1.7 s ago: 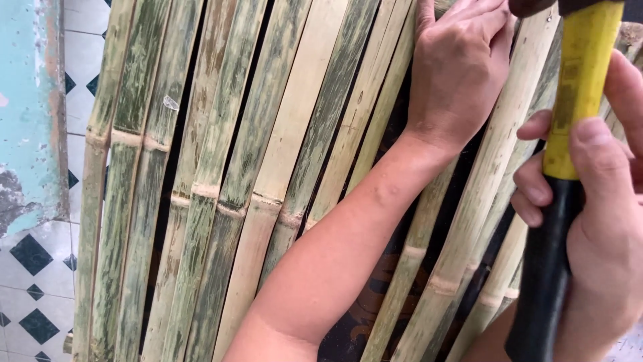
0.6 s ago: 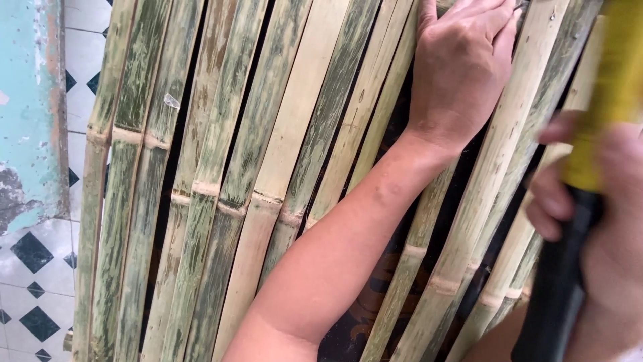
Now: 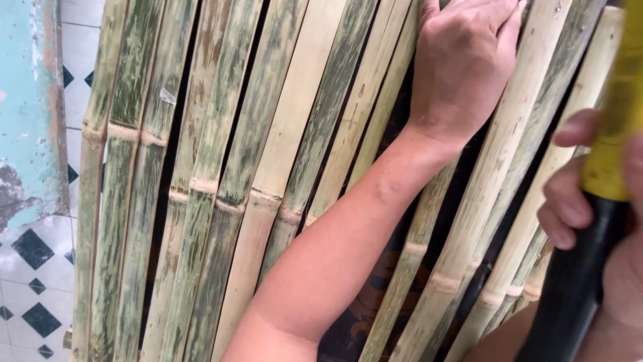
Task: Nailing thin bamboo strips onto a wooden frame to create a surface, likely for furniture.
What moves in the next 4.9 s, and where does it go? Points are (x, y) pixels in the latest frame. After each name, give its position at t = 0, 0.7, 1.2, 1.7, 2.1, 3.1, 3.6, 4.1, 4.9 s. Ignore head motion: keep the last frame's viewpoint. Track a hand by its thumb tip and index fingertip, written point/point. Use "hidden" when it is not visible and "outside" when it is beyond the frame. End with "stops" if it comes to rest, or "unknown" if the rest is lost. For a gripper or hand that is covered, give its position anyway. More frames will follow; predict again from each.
claw hammer with yellow and black handle: (612, 179) (587, 174) (626, 185) (584, 163) (578, 165) (617, 182) (575, 162) (581, 178) (595, 180)
left hand: (522, 7)/(527, 12) (516, 15)/(521, 30) (518, 14)/(523, 11) (521, 15)/(526, 13) (521, 15)/(526, 23) (521, 14)/(524, 5) (524, 14)/(521, 39) (514, 16)/(521, 23) (518, 9)/(517, 33)
right hand: (636, 143)/(589, 130) (603, 135)/(621, 55) outside/(604, 136) (603, 120)/(570, 119) (598, 123)/(618, 58) outside/(583, 135) (592, 124)/(613, 51) (592, 135)/(611, 58) (612, 135)/(586, 93)

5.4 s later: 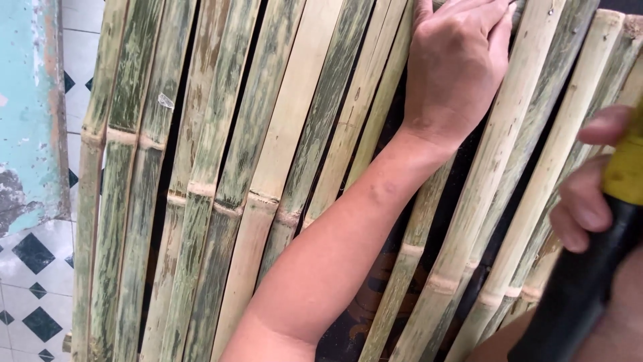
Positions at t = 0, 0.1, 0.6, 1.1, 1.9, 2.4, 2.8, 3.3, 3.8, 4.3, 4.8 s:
claw hammer with yellow and black handle: (627, 183) (578, 163) (596, 173) (610, 191) (581, 163) outside outside outside outside outside outside
left hand: (514, 13)/(517, 5) (512, 8)/(517, 24) (511, 9)/(517, 29) (510, 12)/(507, 43) unknown
right hand: outside/(608, 129) (602, 119)/(559, 118) (620, 130)/(585, 106) (625, 160)/(583, 141) (612, 125)/(617, 52) outside outside outside outside outside outside

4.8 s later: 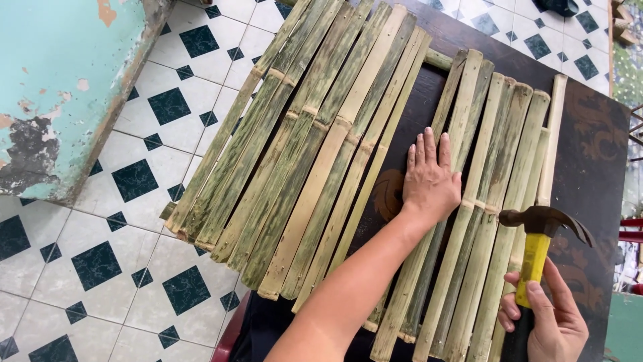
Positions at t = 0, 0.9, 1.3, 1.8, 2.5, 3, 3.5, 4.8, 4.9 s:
claw hammer with yellow and black handle: (528, 288) (503, 140) (504, 101) (500, 93) (489, 93) (494, 95) (493, 95) (502, 93) (491, 95)
left hand: (459, 174)/(443, 133) (462, 170)/(450, 127) stops
right hand: (535, 286)/(547, 256) (494, 134)/(486, 122) (497, 94)/(489, 89) (494, 87)/(487, 80) (482, 87)/(476, 76) (489, 87)/(483, 75) (487, 84)/(488, 62) (495, 85)/(496, 64) (488, 88)/(494, 59)

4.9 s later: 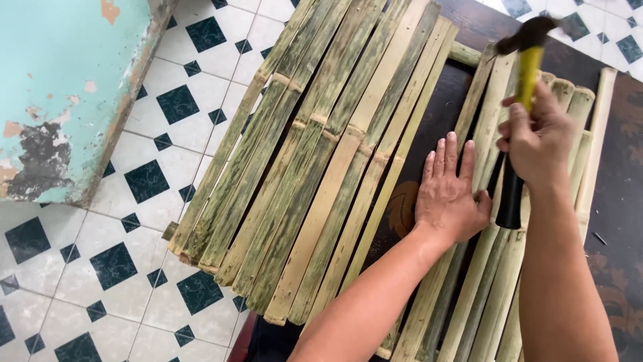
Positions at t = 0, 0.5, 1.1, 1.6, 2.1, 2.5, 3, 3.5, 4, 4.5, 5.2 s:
claw hammer with yellow and black handle: (521, 114) (528, 111) (520, 115) (521, 113) (529, 121) (539, 133) (519, 161) (530, 180) (534, 108) (534, 112) (527, 115)
right hand: (518, 106)/(527, 73) (518, 103)/(515, 85) (515, 106)/(518, 79) (510, 104)/(510, 89) (511, 125)/(514, 120) (518, 150)/(517, 138) (502, 177)/(502, 199) (509, 202)/(517, 220) (524, 114)/(513, 149) (524, 116)/(512, 149) (520, 119)/(508, 151)

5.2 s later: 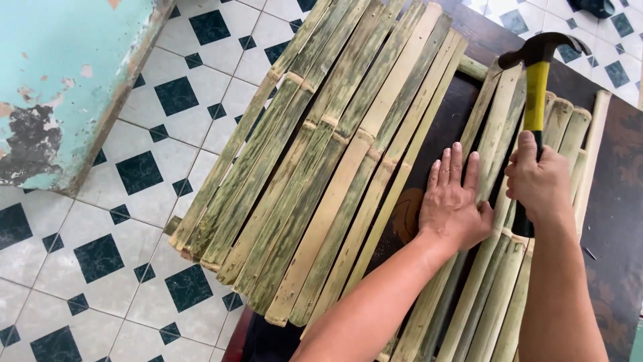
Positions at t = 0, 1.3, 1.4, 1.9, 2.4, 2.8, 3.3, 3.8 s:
claw hammer with yellow and black handle: (533, 127) (566, 106) (565, 107) (547, 114) (568, 110) (568, 110) (548, 121) (538, 125)
right hand: (527, 130)/(512, 160) (557, 113)/(551, 148) (554, 114)/(547, 149) (542, 122)/(534, 154) (553, 120)/(541, 152) (553, 120)/(542, 149) (538, 127)/(528, 155) (531, 131)/(525, 159)

